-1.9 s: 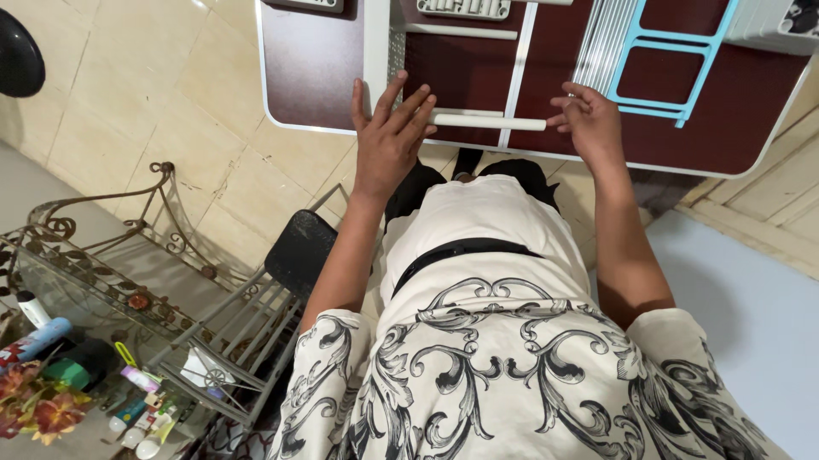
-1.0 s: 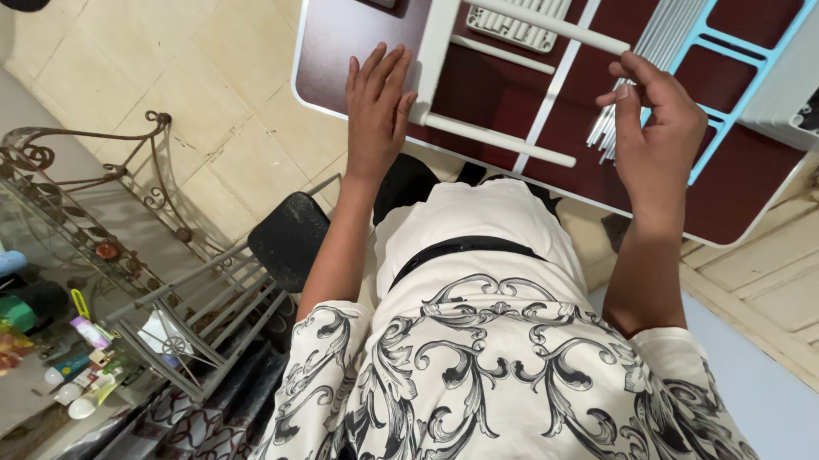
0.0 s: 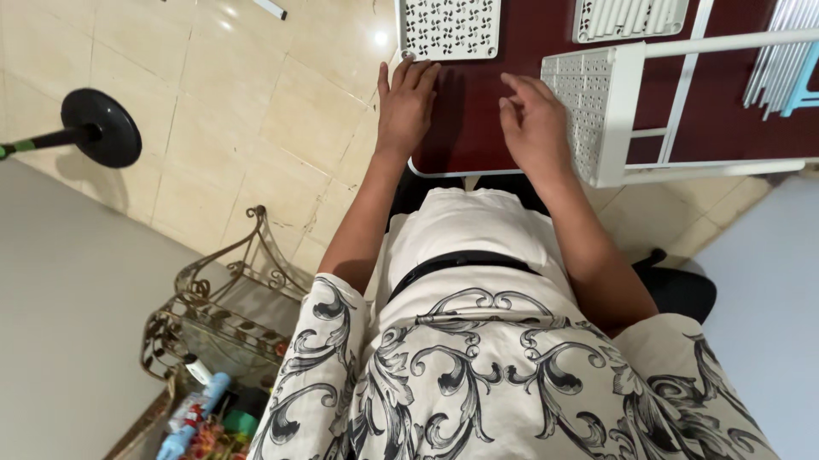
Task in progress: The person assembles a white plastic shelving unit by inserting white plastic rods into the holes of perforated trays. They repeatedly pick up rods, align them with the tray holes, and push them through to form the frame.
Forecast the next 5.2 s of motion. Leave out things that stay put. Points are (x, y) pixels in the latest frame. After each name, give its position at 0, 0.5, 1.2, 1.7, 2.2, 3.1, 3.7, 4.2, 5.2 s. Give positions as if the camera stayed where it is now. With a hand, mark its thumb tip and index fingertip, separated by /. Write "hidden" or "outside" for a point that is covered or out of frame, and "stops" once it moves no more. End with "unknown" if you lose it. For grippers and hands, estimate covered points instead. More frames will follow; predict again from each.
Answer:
white perforated tray: (448, 26) (455, 27) (454, 30) (442, 36) (510, 24) (680, 35) (690, 35) (629, 58) (585, 75)
left hand: (430, 93)/(435, 65) (426, 82)/(434, 69) (413, 94)/(427, 86) (390, 113)/(410, 103) (441, 103)/(458, 85) (541, 122)/(587, 91) (493, 140)/(494, 102) (573, 163)/(589, 138) (542, 135)/(535, 109)
right hand: (505, 103)/(505, 77) (489, 108)/(494, 67) (498, 86)/(508, 60) (502, 65)/(522, 8) (578, 51)/outside (737, 85)/(775, 25) (752, 74)/(769, 19) (683, 99)/(692, 61) (637, 109)/(639, 71)

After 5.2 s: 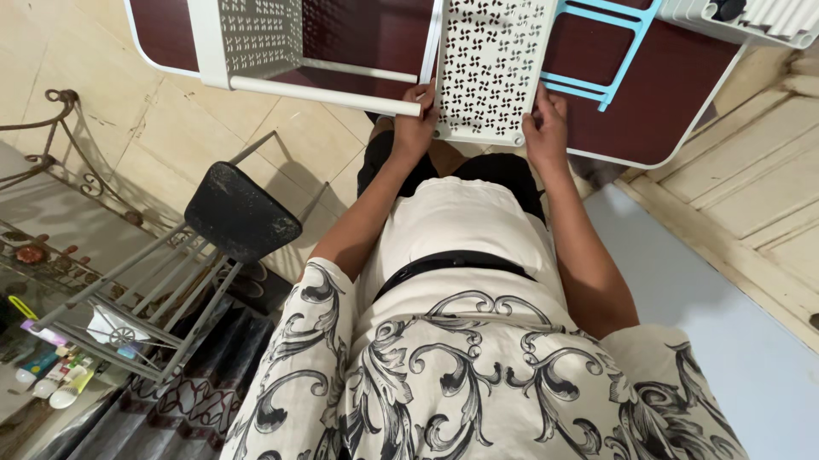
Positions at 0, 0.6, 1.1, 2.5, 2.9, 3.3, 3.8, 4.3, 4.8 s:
white perforated tray with four rods attached: (262, 36) (262, 36) (262, 36) outside outside outside outside outside outside
white perforated tray: (493, 61) (493, 61) (487, 60) (456, 82) stops
left hand: (437, 110)/(437, 80) (436, 104)/(435, 74) (400, 108)/(403, 90) (287, 94)/(291, 61) (265, 82)/(270, 56) (198, 40)/(198, 21) (123, 7)/outside (200, 41)/(198, 24) (209, 36)/(207, 16)
right hand: (526, 116)/(538, 78) (521, 116)/(533, 79) (519, 108)/(536, 73) (419, 89)/(440, 75) (376, 91)/(380, 63) (379, 77)/(383, 76) (387, 76)/(397, 51) (361, 87)/(368, 75) (371, 93)/(381, 82)

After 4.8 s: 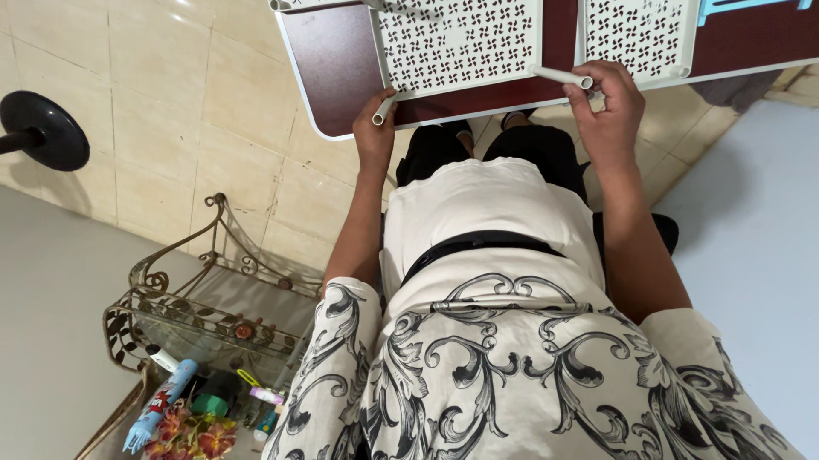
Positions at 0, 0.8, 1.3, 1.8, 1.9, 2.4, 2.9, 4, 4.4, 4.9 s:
white perforated tray with four rods attached: (458, 41) (432, 19) (432, 19) (432, 19) (432, 19) (432, 19) (432, 19) (432, 19) (432, 19) hidden
white perforated tray: (637, 34) (637, 34) (637, 34) (570, 10) (572, 7) outside outside (555, 19) (447, 78) (377, 97)
left hand: (394, 105)/(390, 89) (424, 118)/(425, 113) (511, 75)/(503, 65) (517, 63)/(513, 59) (516, 63)/(514, 58) (555, 57)/(530, 24) outside (420, 77)/(389, 50) (360, 152)/(324, 118) (313, 159)/(277, 123)
right hand: (565, 85)/(578, 70) (615, 80)/(617, 67) (631, 48)/(645, 31) (614, 34)/(616, 32) (616, 32)/(618, 34) (679, 22)/(677, 22) outside (682, 38)/outside (599, 43)/outside (542, 48)/outside

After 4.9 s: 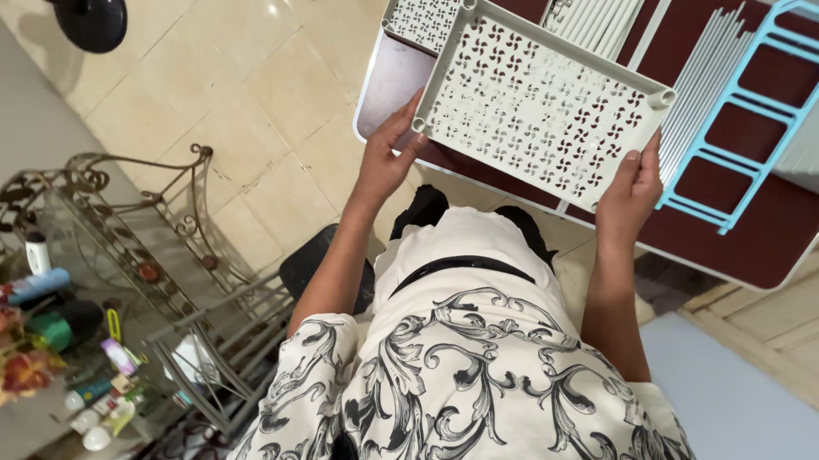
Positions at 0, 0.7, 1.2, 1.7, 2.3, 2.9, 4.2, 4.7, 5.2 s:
white perforated tray: (540, 109) (544, 116) (540, 110) (547, 117) (537, 127) (532, 129) (534, 131) (533, 135) (544, 126)
left hand: (427, 135)/(422, 92) (437, 145)/(437, 107) (438, 141)/(436, 105) (443, 136)/(442, 106) (452, 62)/(453, 42) (459, 51)/(463, 46) (459, 55)/(470, 49) (463, 58)/(475, 42) (437, 89)/(436, 53)
right hand: (634, 153)/(657, 121) (632, 151)/(649, 126) (625, 144)/(639, 119) (633, 149)/(648, 122) (652, 118)/(638, 110) (646, 116)/(628, 113) (646, 111)/(626, 106) (645, 114)/(630, 106) (670, 151)/(673, 132)

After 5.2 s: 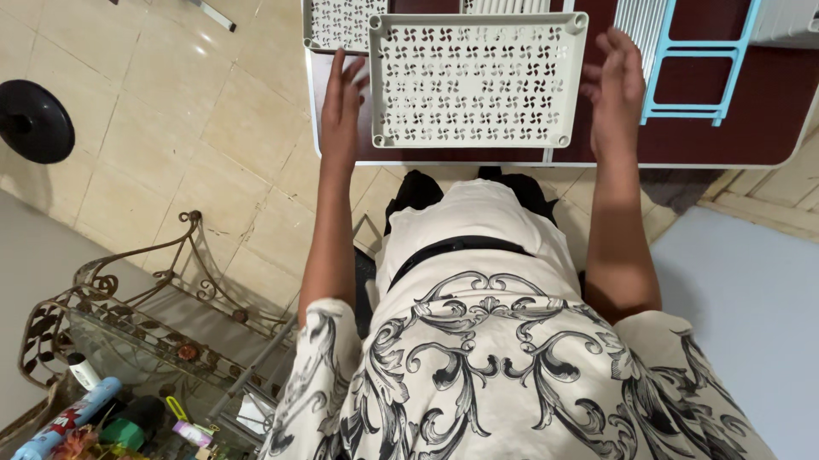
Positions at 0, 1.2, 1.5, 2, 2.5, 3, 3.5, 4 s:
white perforated tray with four rods attached: hidden (471, 141) (485, 160) (489, 174) (489, 180) (483, 167) (458, 133) hidden
white perforated tray: (475, 82) (487, 68) (489, 65) (491, 72) (494, 78) (492, 75) (480, 58) (476, 67)
left hand: (353, 86)/(339, 50) (396, 129)/(394, 109) (395, 123)/(392, 101) (401, 123)/(398, 100) (408, 128)/(405, 106) (407, 140)/(398, 116) (393, 125)/(387, 108) (392, 135)/(387, 114)
right hand: (611, 58)/(611, 36) (569, 132)/(590, 88) (575, 123)/(594, 76) (577, 116)/(594, 65) (569, 128)/(590, 82) (573, 124)/(592, 82) (553, 114)/(575, 85) (540, 124)/(564, 95)

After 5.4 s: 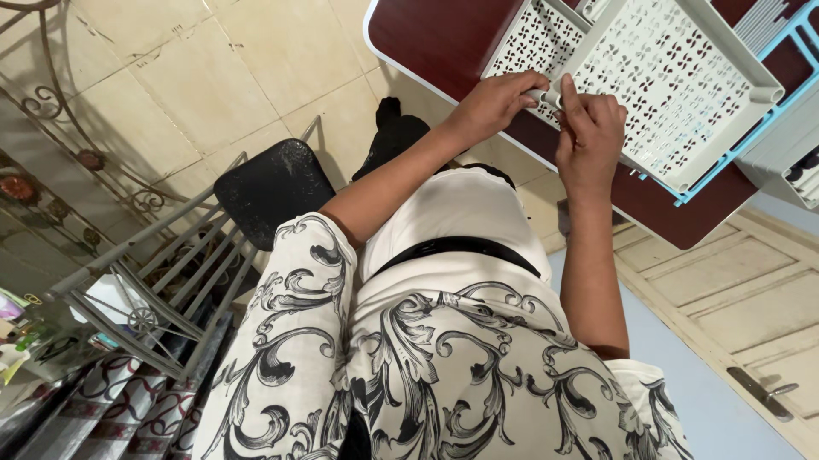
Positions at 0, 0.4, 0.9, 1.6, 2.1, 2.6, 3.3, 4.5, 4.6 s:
white perforated tray with four rods attached: (535, 49) (535, 46) (535, 50) (554, 56) (555, 82) (582, 71) (593, 67) (589, 80) (587, 85)
white perforated tray: (665, 87) (661, 89) (659, 92) (673, 105) (673, 113) (695, 100) (687, 99) (686, 114) (684, 117)
left hand: (535, 102)/(544, 83) (537, 100)/(545, 85) (531, 101)/(548, 85) (552, 41)/(566, 7) (619, 16)/outside (639, 12)/outside (661, 11)/outside (653, 28)/(663, 19) (651, 27)/(655, 24)
right hand: (564, 111)/(562, 75) (556, 114)/(561, 81) (557, 118)/(556, 89) (628, 85)/(644, 52) (654, 14)/outside (684, 11)/outside (705, 22)/outside (693, 40)/(684, 15) (690, 38)/(684, 13)

